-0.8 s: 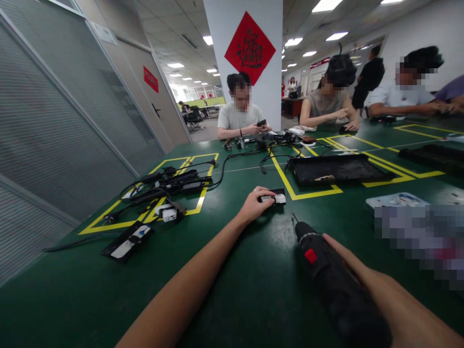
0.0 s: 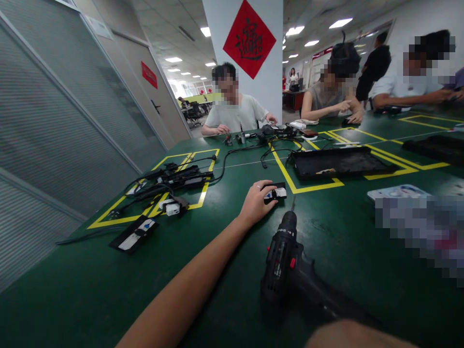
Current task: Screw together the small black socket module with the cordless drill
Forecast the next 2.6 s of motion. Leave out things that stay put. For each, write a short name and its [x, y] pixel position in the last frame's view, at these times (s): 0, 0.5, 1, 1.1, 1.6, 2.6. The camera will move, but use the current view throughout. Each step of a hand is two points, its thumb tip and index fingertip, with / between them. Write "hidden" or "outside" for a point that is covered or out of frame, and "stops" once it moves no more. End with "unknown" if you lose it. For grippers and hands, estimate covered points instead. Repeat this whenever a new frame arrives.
small black plastic clip: hidden hidden [220, 208] [212, 210] [197, 216] [207, 220]
left hand: [276, 202]/[279, 190] [276, 200]/[278, 187] [221, 213]/[224, 200] [212, 215]/[218, 203] [200, 221]/[209, 209] [275, 204]/[278, 190]

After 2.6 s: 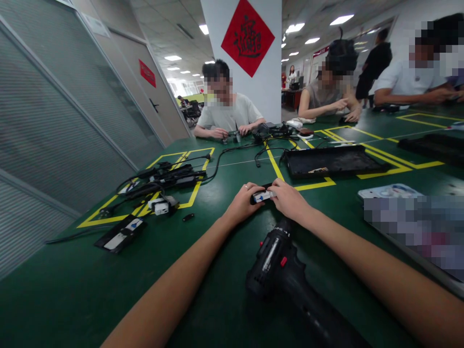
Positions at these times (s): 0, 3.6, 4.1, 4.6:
small black socket module: [262, 195] hidden [130, 263] hidden
right hand: [270, 197]/[269, 192] [234, 235]/[235, 232] stops

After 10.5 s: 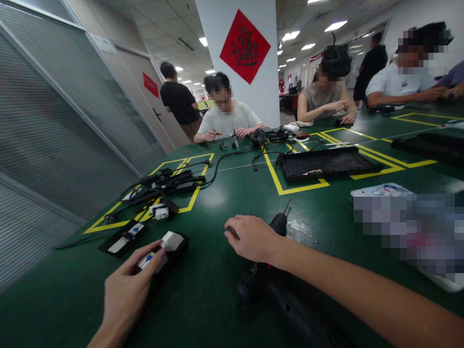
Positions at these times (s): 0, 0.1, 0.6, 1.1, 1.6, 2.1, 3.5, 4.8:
black cordless drill: [268, 278] [268, 278] [268, 278] [268, 278] [268, 278] [268, 278] [268, 278] [322, 227]
small black socket module: [161, 254] [181, 244] [243, 216] [246, 205] [254, 199] stops
left hand: [160, 254]/[157, 244] [184, 244]/[181, 233] [247, 223]/[252, 214] [251, 215]/[256, 206] [255, 201]/[262, 199] [255, 199]/[261, 200] [245, 202]/[248, 191] [246, 202]/[248, 193]
right hand: [226, 233]/[227, 232] [228, 225]/[228, 223] [244, 211]/[238, 206] [246, 209]/[244, 198] [253, 201]/[252, 192] [254, 200]/[253, 192] [261, 195]/[262, 182] [297, 243]/[287, 233]

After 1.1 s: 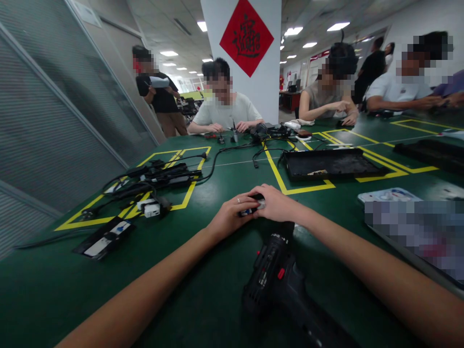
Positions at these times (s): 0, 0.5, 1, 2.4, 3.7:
black cordless drill: [278, 276] [278, 276] [278, 276] [278, 276] [357, 238]
small black socket module: [252, 205] [259, 198] stops
left hand: [257, 216]/[262, 206] [261, 201]/[269, 199] [262, 199]/[268, 200] [250, 201]/[254, 190] [252, 201]/[254, 192]
right hand: [251, 210]/[249, 197] [259, 201]/[257, 190] [259, 200]/[258, 191] [268, 194]/[269, 180] [327, 257]/[311, 243]

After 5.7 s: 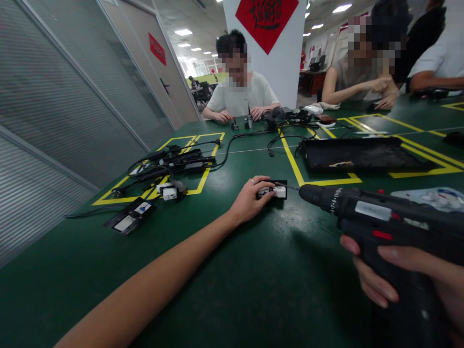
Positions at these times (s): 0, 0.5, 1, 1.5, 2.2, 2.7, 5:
black cordless drill: [392, 227] [392, 234] [384, 235] [381, 234] [383, 233] [384, 234] [371, 234]
right hand: [377, 245]/[351, 247] [370, 249]/[349, 250] [362, 249]/[345, 245] [364, 249]/[346, 254] [361, 244]/[342, 255] [358, 244]/[343, 255] [351, 252]/[340, 257]

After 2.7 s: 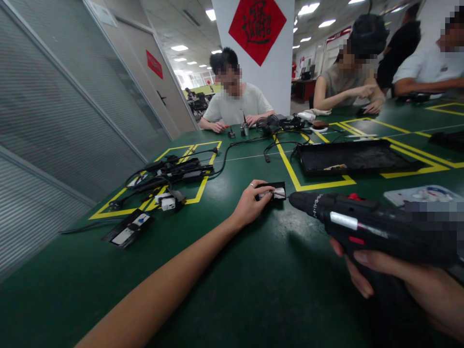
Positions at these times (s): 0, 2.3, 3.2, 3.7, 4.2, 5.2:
black cordless drill: [377, 232] [366, 233] stops
right hand: [352, 243]/[340, 255] [346, 251]/[337, 257] [347, 253]/[346, 272] [348, 253]/[361, 284] [348, 253]/[359, 284] [347, 254]/[354, 278]

